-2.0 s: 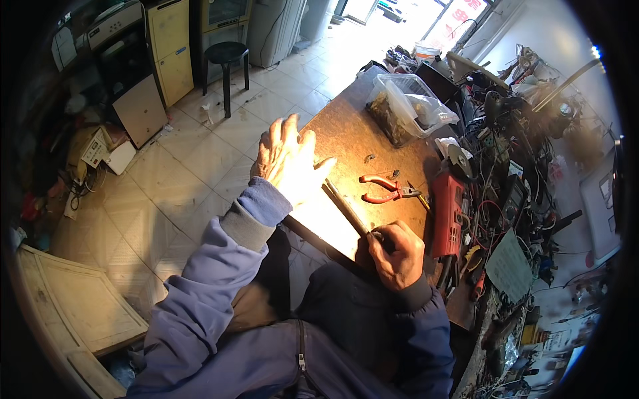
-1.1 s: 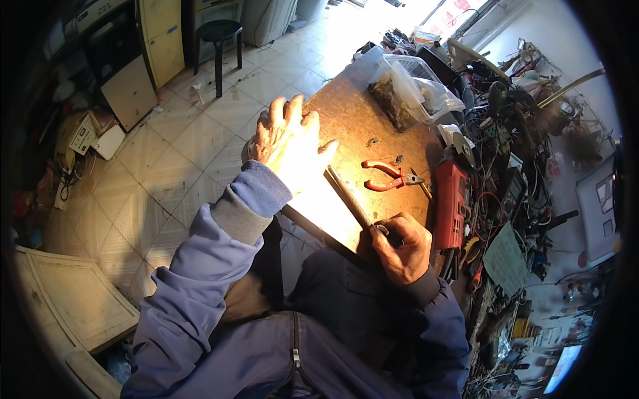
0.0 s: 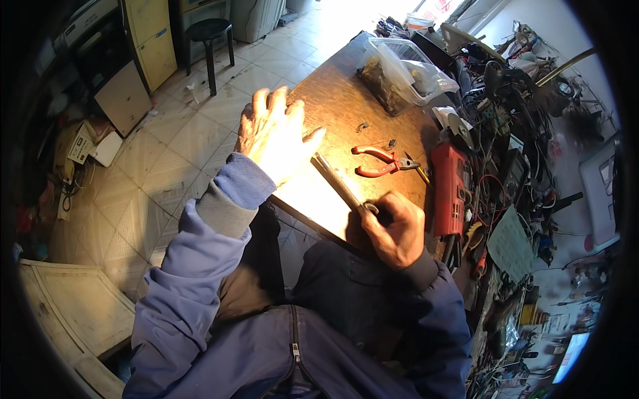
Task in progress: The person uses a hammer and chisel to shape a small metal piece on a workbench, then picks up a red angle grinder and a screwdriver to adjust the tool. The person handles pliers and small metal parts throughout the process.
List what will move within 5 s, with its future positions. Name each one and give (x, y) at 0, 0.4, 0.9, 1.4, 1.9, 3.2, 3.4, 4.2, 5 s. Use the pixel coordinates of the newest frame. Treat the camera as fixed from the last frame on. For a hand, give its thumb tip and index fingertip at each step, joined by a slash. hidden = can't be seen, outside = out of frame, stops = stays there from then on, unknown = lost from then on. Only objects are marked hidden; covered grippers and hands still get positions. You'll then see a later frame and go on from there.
small dark metal piece: (369, 207) (369, 207) (377, 219) (377, 220) (358, 209) (344, 200) (368, 226) (362, 225) (375, 229)
left hand: (314, 132)/(293, 104) (313, 133)/(293, 105) (314, 133)/(293, 105) (314, 133)/(292, 109) (300, 132)/(287, 104) (297, 130)/(283, 103) (303, 135)/(290, 106) (298, 133)/(287, 105) (307, 134)/(294, 105)
right hand: (363, 215)/(371, 209) (362, 215)/(371, 211) (369, 226)/(378, 221) (368, 229)/(378, 221) (351, 215)/(361, 211) (339, 210)/(349, 203) (359, 233)/(371, 225) (353, 231)/(365, 223) (364, 237)/(375, 229)

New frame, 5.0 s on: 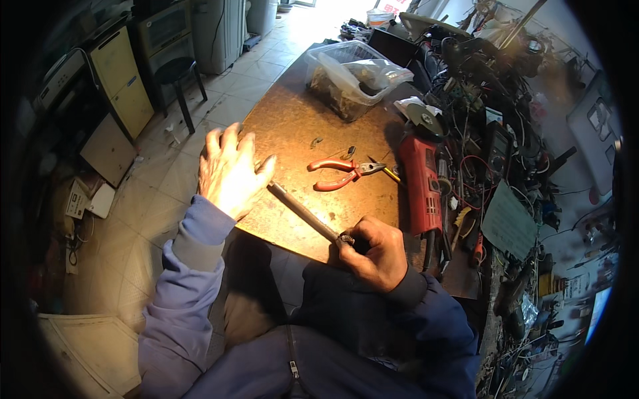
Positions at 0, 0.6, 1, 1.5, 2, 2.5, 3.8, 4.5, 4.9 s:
metal file with wooden handle: (280, 194) (273, 193) (266, 183) stops
small dark metal piece: (345, 239) (319, 219) (356, 197) (358, 192) (352, 196) (347, 194) (347, 190) (345, 196) (344, 190)
left hand: (264, 161)/(246, 136) (258, 161)/(240, 138) (276, 164)/(260, 135) (346, 202)/(348, 184) (346, 199)/(346, 187) (344, 200)/(341, 188) (343, 194)/(344, 179) (343, 200)/(343, 190) (341, 194)/(343, 184)
right hand: (335, 250)/(347, 239) (315, 230)/(325, 223) (365, 191)/(353, 198) (368, 187)/(348, 199) (352, 195)/(337, 196) (346, 198)/(336, 199) (345, 199)/(334, 191) stops

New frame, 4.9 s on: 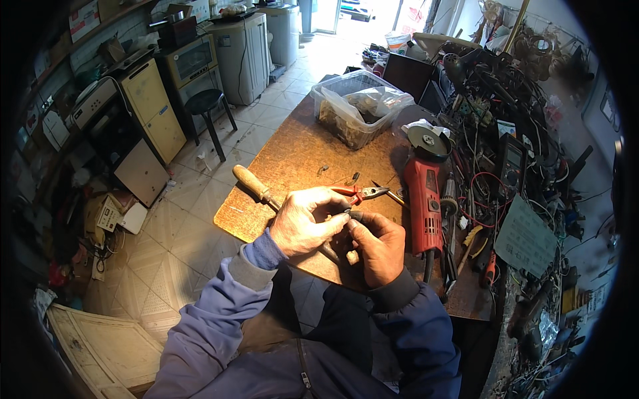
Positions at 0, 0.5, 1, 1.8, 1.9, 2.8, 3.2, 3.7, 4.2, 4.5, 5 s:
metal file with wooden handle: (275, 205) (275, 205) (275, 205) (275, 205) (275, 205) (275, 205) (275, 205) (275, 205) (275, 205) (275, 205) (298, 225)
small dark metal piece: (349, 213) (352, 216) (352, 216) (348, 215) (348, 215) (352, 219) (350, 219) (352, 220) (354, 222) (354, 220) (346, 226)
left hand: (346, 217)/(348, 208) (341, 218)/(346, 208) (346, 215)/(348, 209) (347, 225)/(349, 203) (347, 225)/(351, 205) (344, 222)/(347, 216) (347, 226)/(352, 209) (345, 228)/(350, 217) (346, 226)/(351, 215) (347, 219)/(347, 213) (301, 191)/(296, 179)
right hand: (350, 223)/(345, 216) (351, 222)/(348, 218) (350, 225)/(349, 214) (346, 226)/(349, 215) (347, 225)/(349, 216) (349, 225)/(352, 219) (348, 225)/(349, 217) (346, 226)/(347, 215) (345, 226)/(347, 219) (350, 225)/(353, 215) (350, 229)/(350, 230)

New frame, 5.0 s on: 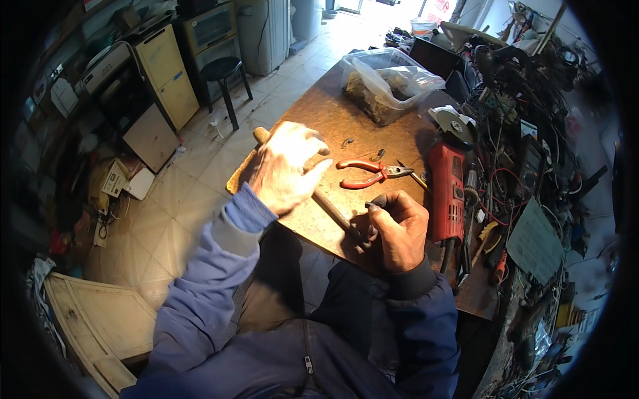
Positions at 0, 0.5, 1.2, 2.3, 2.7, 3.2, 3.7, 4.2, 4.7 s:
small dark metal piece: (368, 204) (354, 219) (357, 225) (358, 226) (344, 207) (340, 203) (339, 202) (341, 205) (343, 212)
right hand: (372, 208)/(372, 209) (358, 225)/(365, 223) (358, 230)/(365, 228) (356, 230)/(366, 230) (341, 213)/(350, 211) (339, 210)/(349, 209) (338, 204)/(347, 205) (339, 212)/(349, 209) (340, 219)/(353, 216)

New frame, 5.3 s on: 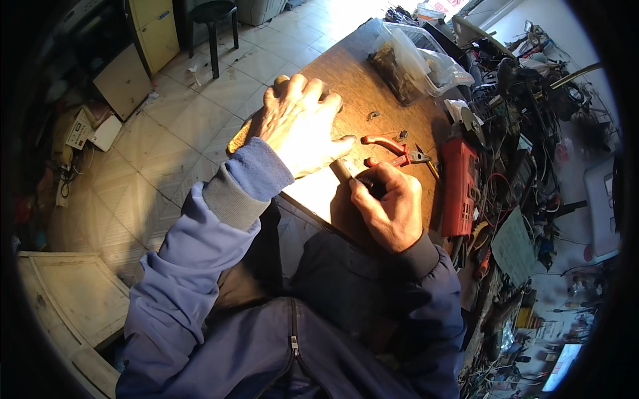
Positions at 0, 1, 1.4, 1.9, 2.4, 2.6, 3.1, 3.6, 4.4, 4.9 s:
small dark metal piece: (354, 179) (361, 191) (362, 193) (361, 192) (365, 199) (366, 201) (359, 191) (366, 202) (367, 205) (372, 209)
right hand: (354, 188)/(364, 187) (359, 198)/(369, 196) (362, 201)/(371, 200) (362, 200)/(373, 200) (365, 206)/(375, 205) (367, 210)/(376, 207) (358, 199)/(368, 196) (366, 209)/(375, 209) (366, 211)/(373, 210) (370, 214)/(373, 210)

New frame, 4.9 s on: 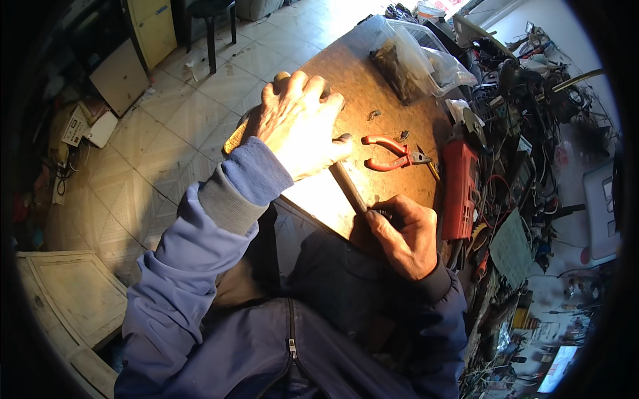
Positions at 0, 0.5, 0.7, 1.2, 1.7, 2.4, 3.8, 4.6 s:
small dark metal piece: (372, 210) (364, 199) (370, 210) (367, 207) (359, 196) (358, 194) (360, 199) (369, 211)
right hand: (371, 215)/(374, 212) (366, 208)/(367, 206) (371, 215)/(373, 214) (366, 213)/(370, 211) (358, 204)/(362, 200) (358, 203)/(361, 200) (359, 208)/(372, 209) (367, 218)/(378, 219)

